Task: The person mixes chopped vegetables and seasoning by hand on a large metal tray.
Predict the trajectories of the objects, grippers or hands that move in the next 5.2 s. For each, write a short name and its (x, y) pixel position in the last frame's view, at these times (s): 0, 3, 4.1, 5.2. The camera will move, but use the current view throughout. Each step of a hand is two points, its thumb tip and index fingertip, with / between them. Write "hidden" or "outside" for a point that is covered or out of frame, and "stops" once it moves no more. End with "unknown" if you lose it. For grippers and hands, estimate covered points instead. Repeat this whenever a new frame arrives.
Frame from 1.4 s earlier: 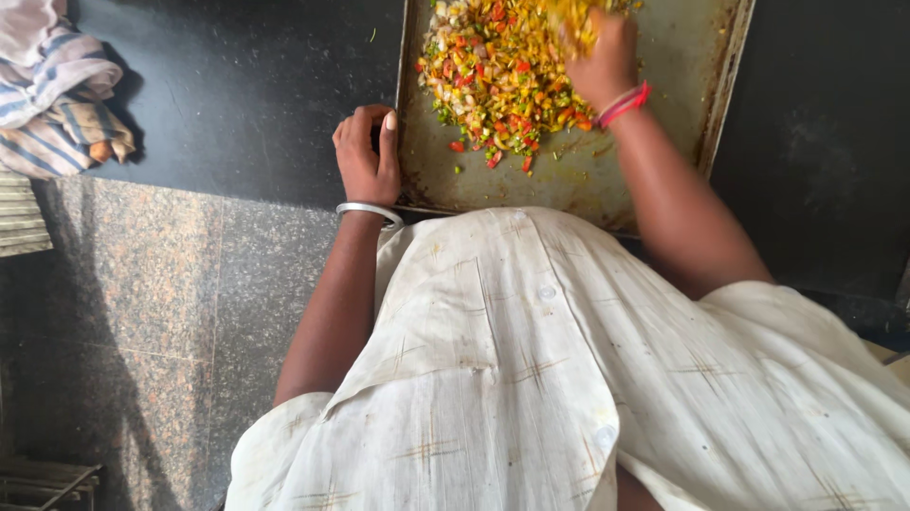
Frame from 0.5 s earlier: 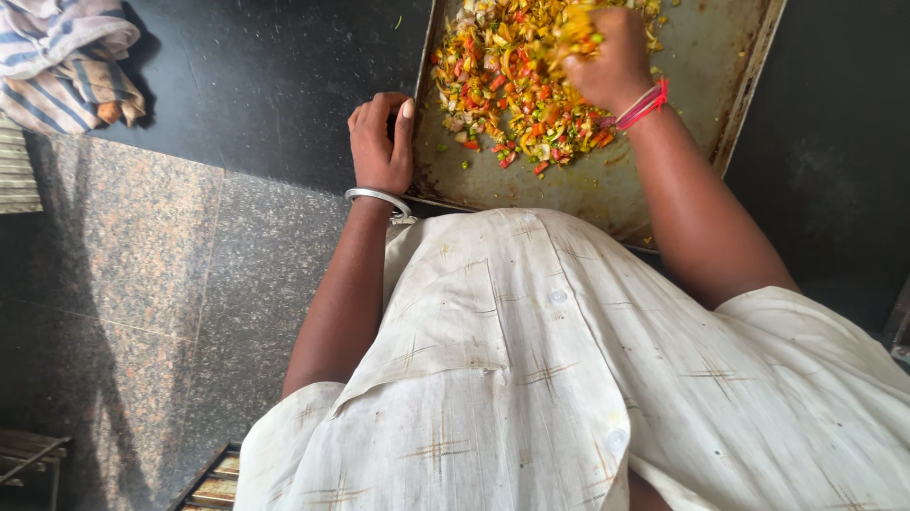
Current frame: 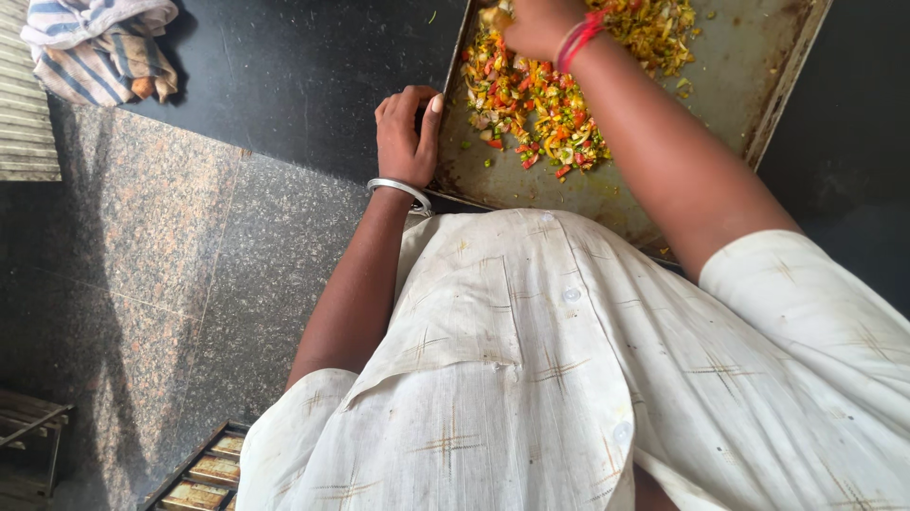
chopped vegetable mixture: (562, 82) (571, 86) (590, 68) (581, 51)
right hand: (509, 30)/(514, 13) (616, 89)/(636, 32) (733, 52)/(732, 10) outside

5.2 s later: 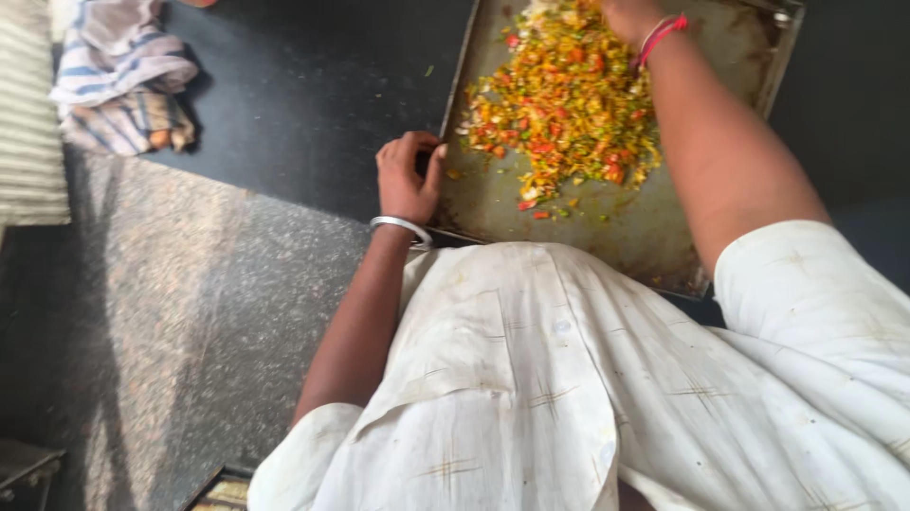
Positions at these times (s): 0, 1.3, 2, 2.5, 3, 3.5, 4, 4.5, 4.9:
chopped vegetable mixture: (563, 99) (558, 123) (560, 132) (568, 130) (566, 132) (556, 140) (575, 134) (574, 120) (593, 117)
left hand: (440, 148)/(431, 145) (441, 151)/(433, 148) (334, 92)/(328, 64) (357, 145)/(399, 31) (443, 182)/(427, 147) (439, 181)/(427, 150) (441, 177)/(430, 146) stops
right hand: (599, 4)/outside (609, 74)/(609, 59) (568, 153)/(569, 132) (617, 182)/(612, 137) (627, 118)/(639, 80) (526, 108)/(527, 89) (628, 27)/outside (485, 109)/(470, 85) (489, 166)/(483, 145)

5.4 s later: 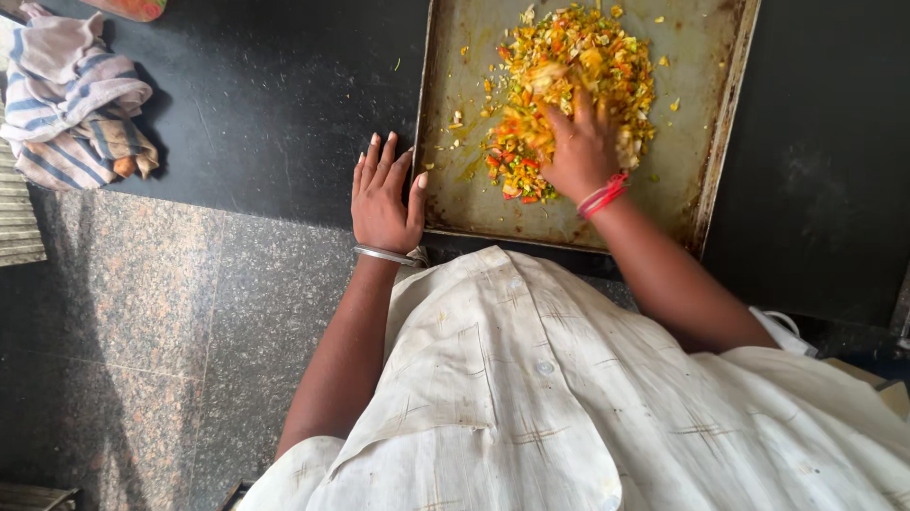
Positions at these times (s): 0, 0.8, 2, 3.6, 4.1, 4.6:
chopped vegetable mixture: (569, 94) hidden hidden (554, 124) (559, 113) (556, 111)

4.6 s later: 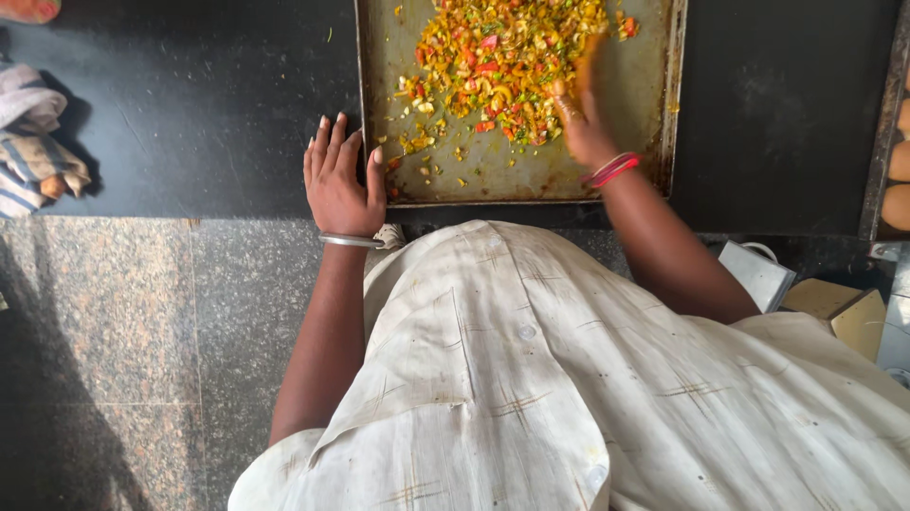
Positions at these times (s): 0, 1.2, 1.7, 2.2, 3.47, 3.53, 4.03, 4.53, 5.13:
chopped vegetable mixture: (505, 64) hidden (508, 85) (508, 68) (487, 64) (494, 51) (477, 50) (490, 45) (495, 53)
left hand: (375, 153)/(360, 132) (369, 153)/(356, 132) (365, 160)/(353, 142) (361, 158)/(357, 141) (368, 154)/(357, 138) (370, 155)/(358, 139) (370, 153)/(357, 140) (368, 157)/(357, 141) (376, 159)/(344, 117)

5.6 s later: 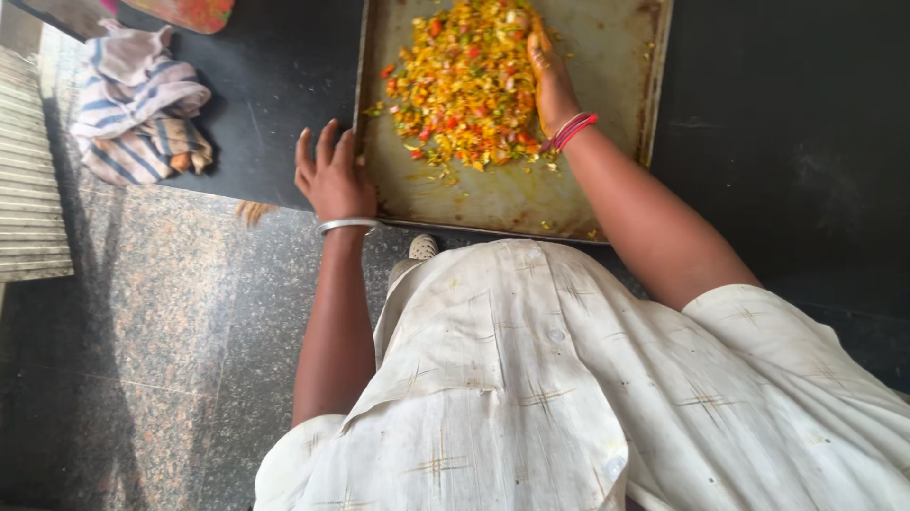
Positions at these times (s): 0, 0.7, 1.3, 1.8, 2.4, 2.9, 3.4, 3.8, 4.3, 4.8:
chopped vegetable mixture: (466, 85) (400, 110) stops
large metal tray: (509, 102) (436, 116) (441, 154) stops
left hand: (356, 160)/(349, 131) (295, 160)/(284, 135) (293, 160)/(285, 140) (288, 148)/(281, 133) (295, 152)/(286, 138) (300, 150)/(291, 138) (300, 150)/(291, 137) (297, 159)/(287, 137) (299, 158)/(289, 136) (369, 195)/(346, 158)
right hand: (536, 44)/(546, 16) (520, 88)/(524, 65) (477, 115)/(489, 76) (534, 140)/(544, 117) (519, 263)/(518, 228) (556, 264)/(539, 237) (483, 245)/(499, 243) (447, 196)/(406, 177) (463, 224)/(474, 214) (513, 295)/(531, 267)

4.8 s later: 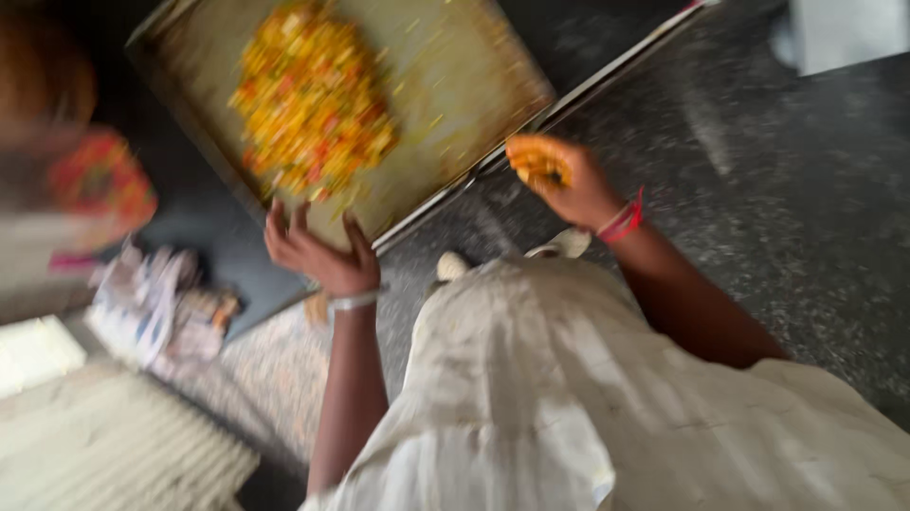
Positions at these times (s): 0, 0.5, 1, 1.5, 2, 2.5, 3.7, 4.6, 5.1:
left hand: (346, 209)/(303, 199) (728, 97)/(728, 56) outside outside outside outside outside (901, 394)/outside outside
right hand: (519, 175)/(511, 140) (828, 144)/(830, 127) outside outside outside outside (823, 301)/(821, 303) (825, 423)/(822, 420) outside

